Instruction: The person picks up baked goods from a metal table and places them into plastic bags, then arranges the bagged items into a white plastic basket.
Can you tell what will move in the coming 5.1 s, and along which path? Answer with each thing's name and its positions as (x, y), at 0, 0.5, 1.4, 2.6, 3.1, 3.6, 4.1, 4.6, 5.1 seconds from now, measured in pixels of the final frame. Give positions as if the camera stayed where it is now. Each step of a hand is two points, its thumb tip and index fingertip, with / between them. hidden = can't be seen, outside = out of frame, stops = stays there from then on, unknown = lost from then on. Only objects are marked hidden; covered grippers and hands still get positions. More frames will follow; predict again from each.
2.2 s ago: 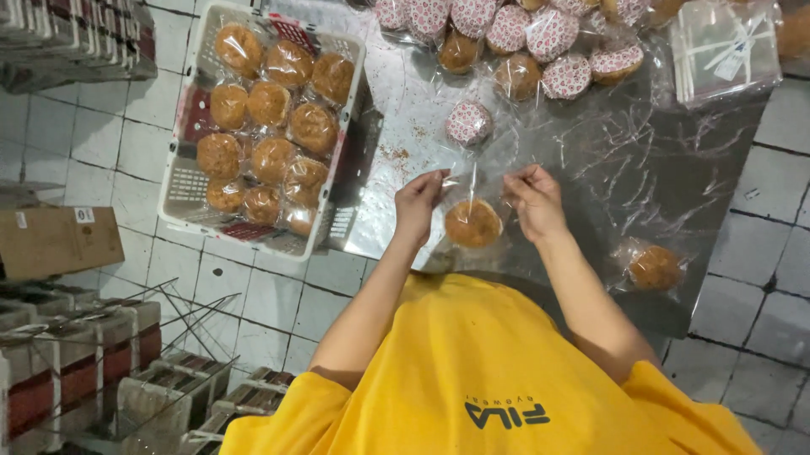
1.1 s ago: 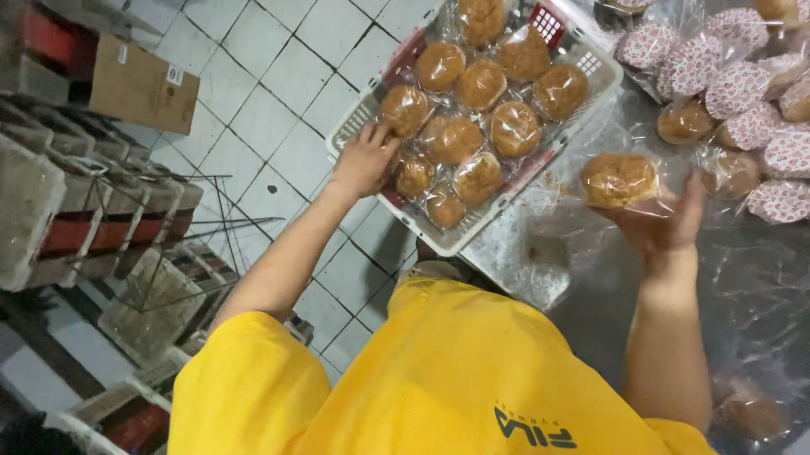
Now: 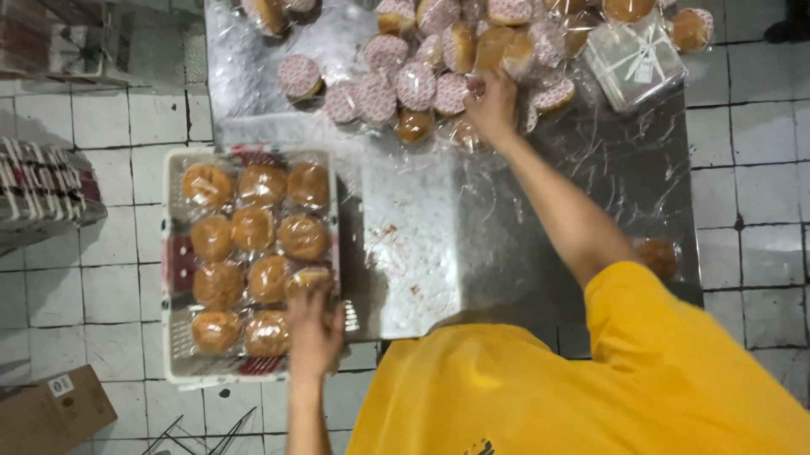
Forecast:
bagged golden bun in patterned liner: hidden (502, 55) (435, 263) (429, 333) (473, 349) (491, 344) (427, 309) (488, 273) (506, 260)
left hand: (343, 307)/(337, 282) (459, 298)/(452, 276) (430, 263)/(422, 230) (438, 339)/(401, 246) (481, 356)/(445, 249) (490, 346)/(464, 254) (421, 301)/(408, 255) (477, 254)/(451, 211) (465, 213)/(471, 217)
right hand: (473, 93)/(473, 89) (488, 87)/(491, 51) (465, 245)/(459, 226) (457, 254)/(460, 252) (463, 226)/(465, 230) (478, 241)/(483, 244) (531, 263)/(549, 233) (500, 268)/(478, 245) (524, 208)/(523, 208)

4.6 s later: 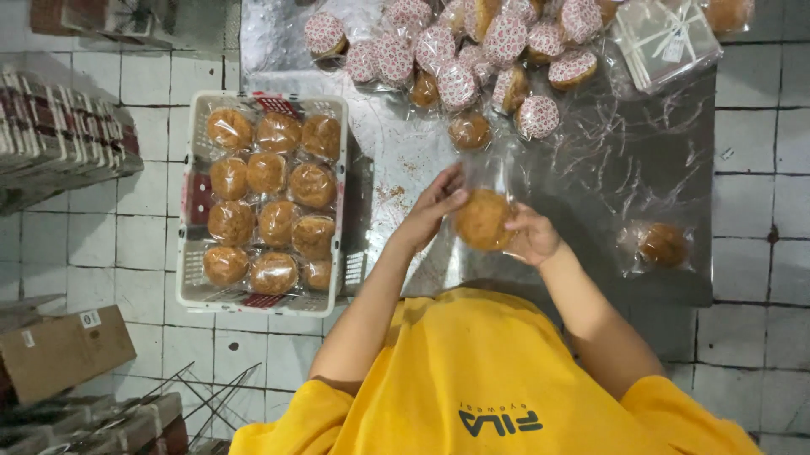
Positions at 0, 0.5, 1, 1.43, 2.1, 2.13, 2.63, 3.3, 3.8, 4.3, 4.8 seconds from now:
bagged golden bun in patterned liner: (483, 220) (502, 217) (515, 216) (482, 178) (446, 180) (441, 186) (307, 268) (309, 281) stops
bagged golden bun in patterned liner: (538, 116) (538, 116) (538, 116) (538, 116) (538, 115) (538, 112) (506, 199) (453, 221) (442, 240) (470, 231) (514, 253)
left hand: (474, 197)/(455, 160) (470, 166)/(475, 171) (489, 179)/(489, 171) (471, 185)/(468, 186) (426, 172)/(429, 169) (419, 171)/(427, 167) (326, 285)/(306, 248) (315, 287)/(324, 268) (443, 268)/(437, 205) (463, 232)/(455, 186) (518, 256)/(487, 178)
right hand: (499, 224)/(481, 201) (530, 168)/(530, 169) (545, 155)/(543, 161) (521, 184)/(524, 185) (514, 138)/(537, 99) (520, 134)/(538, 96) (510, 179)/(502, 184) (458, 204)/(454, 208) (491, 232)/(458, 233) (540, 201)/(545, 175) (488, 176)/(490, 177)

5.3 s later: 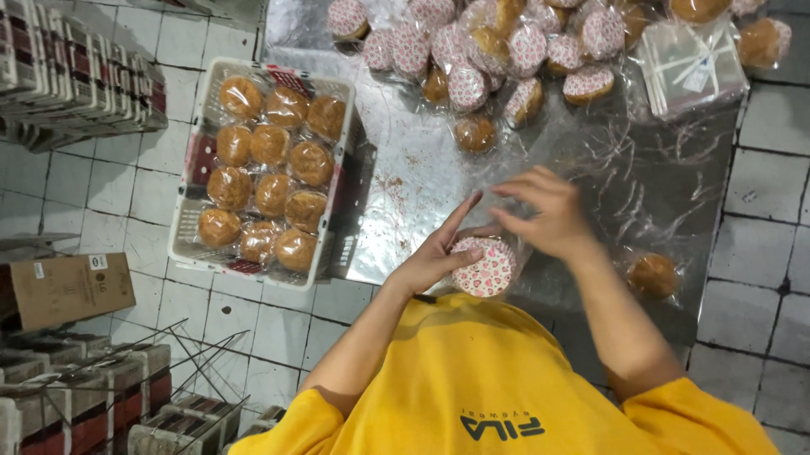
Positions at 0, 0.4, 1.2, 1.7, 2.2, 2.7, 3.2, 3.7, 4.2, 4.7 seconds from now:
bagged golden bun in patterned liner: (483, 264) (503, 276) (509, 265) (501, 259) (460, 226) (498, 206) (484, 210) (434, 209) (254, 140) (228, 121)
bagged golden bun in patterned liner: hidden hidden hidden hidden hidden hidden hidden hidden (497, 50) (293, 119)
left hand: (481, 257)/(472, 195) (509, 270)/(502, 198) (512, 254)/(511, 186) (498, 246)/(502, 181) (459, 219)/(453, 175) (501, 186)/(472, 157) (465, 172)/(464, 173) (424, 188)/(429, 194) (269, 164)/(232, 119) (232, 150)/(249, 112)
right hand: (500, 203)/(499, 190) (530, 171)/(528, 171) (555, 165)/(555, 162) (513, 185)/(514, 183) (581, 223)/(576, 212) (497, 212)/(506, 188) (519, 181)/(529, 182) (466, 215)/(464, 207) (480, 53)/(495, 37) (277, 140)/(285, 93)

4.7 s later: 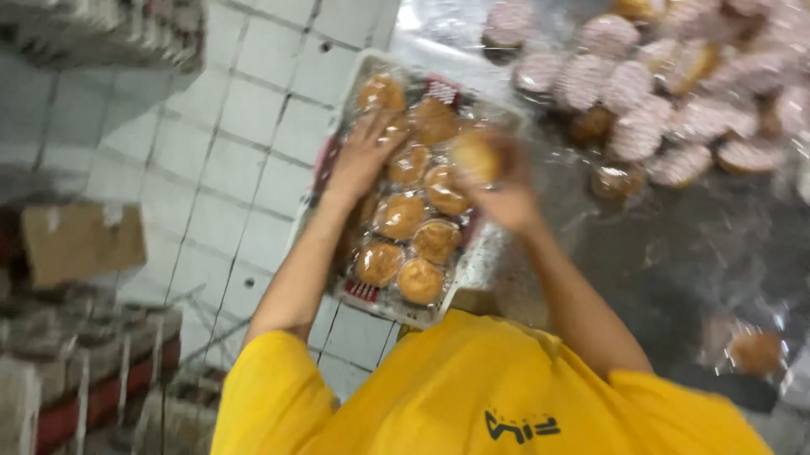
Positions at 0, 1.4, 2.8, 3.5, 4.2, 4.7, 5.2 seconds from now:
bagged golden bun in patterned liner: (377, 131) (396, 131) stops
bagged golden bun in patterned liner: (478, 157) (449, 158) stops
bagged golden bun in patterned liner: hidden (630, 204) (380, 180) stops
bagged golden bun in patterned liner: hidden (731, 115) (428, 206) stops
bagged golden bun in patterned liner: hidden hidden (616, 130) (547, 231) (380, 231) (375, 235) (375, 235)
golden bun in patterned liner: hidden hidden (673, 122) (678, 116) (674, 135) (589, 245) (689, 259)
left hand: (375, 165)/(411, 130) (668, 205)/(635, 188) (460, 236)/(465, 196) (553, 229)/(545, 218) (396, 232)/(365, 218) (585, 247)/(560, 229) (634, 177)/(595, 158)
right hand: (463, 181)/(493, 133) (715, 139)/(726, 118) (588, 142)/(610, 128) (636, 136)/(656, 115) (649, 139)/(687, 118) (567, 264)/(581, 220) (697, 261)/(676, 245)

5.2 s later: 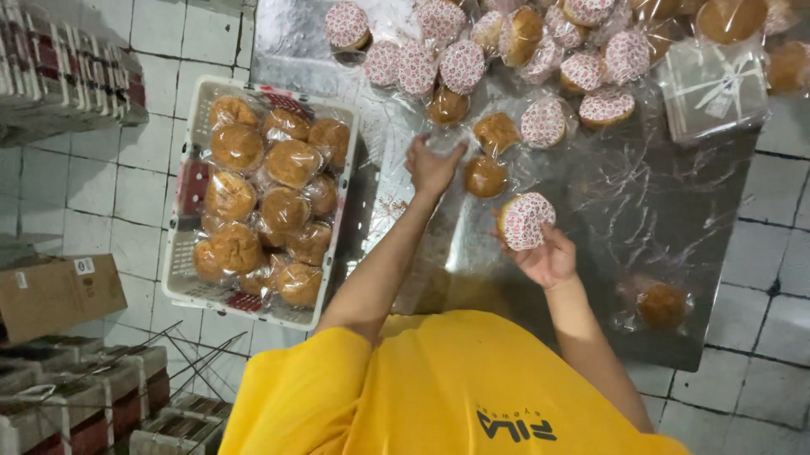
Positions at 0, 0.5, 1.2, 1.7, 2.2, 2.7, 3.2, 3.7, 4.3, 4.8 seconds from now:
golden bun in patterned liner: (525, 221) (551, 221) (481, 242) (496, 271) (482, 291) (467, 281) (459, 268) (469, 256) (441, 276) (462, 275)
clear plastic bag: (424, 142) (426, 141) (399, 217) (413, 265) (436, 282) (440, 292) (438, 293) (458, 285) (442, 270) (463, 265)
left hand: (469, 149)/(439, 137) (449, 162)/(425, 131) (385, 227)/(391, 216) (399, 243)/(402, 247) (434, 245)/(437, 239) (449, 250)/(448, 248) (439, 255)/(442, 248) (453, 260)/(454, 256) (438, 299)/(432, 221) (466, 313)/(455, 236)
right hand: (540, 222)/(523, 210) (577, 216)/(557, 205) (505, 225)/(479, 219) (529, 252)/(491, 247) (517, 284)/(472, 253) (486, 257)/(467, 262) (482, 257)/(462, 259) (473, 249)/(485, 260) (476, 286)/(463, 262) (469, 300)/(493, 247)

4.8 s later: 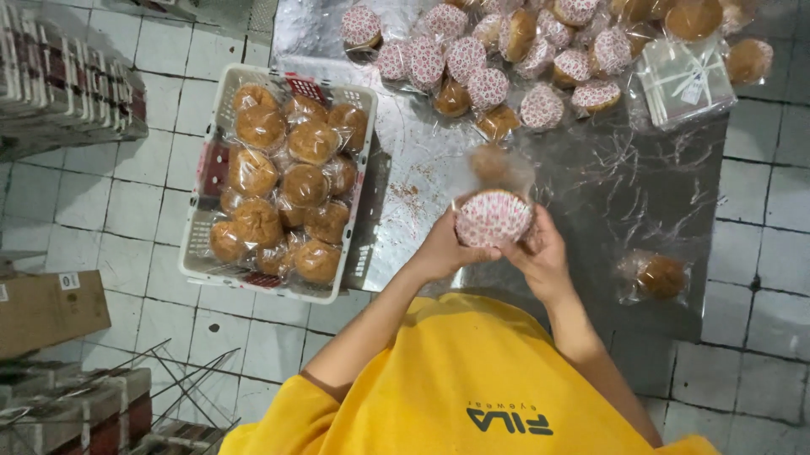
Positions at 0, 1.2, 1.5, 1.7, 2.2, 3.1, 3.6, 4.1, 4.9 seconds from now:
golden bun in patterned liner: (492, 219) (471, 253) (435, 234) (466, 217) (479, 249) (409, 217) (286, 240) (258, 238) (271, 253)
clear plastic bag: (492, 209) (473, 241) (435, 228) (465, 210) (478, 237) (411, 216) (286, 240) (258, 238) (271, 253)
left hand: (495, 257)/(480, 191) (464, 248)/(461, 189) (438, 224)/(428, 200) (479, 229)/(442, 191) (449, 201)/(452, 202) (397, 246)/(392, 229) (249, 262)/(257, 215) (242, 200)/(259, 223) (256, 354)/(234, 338)
right hand: (497, 246)/(515, 198) (585, 153)/(578, 152) (553, 231)/(544, 224) (464, 244)/(475, 204) (501, 198)/(505, 198) (406, 255)/(430, 196) (284, 270)/(271, 227) (249, 221)/(256, 233) (331, 309)/(340, 296)

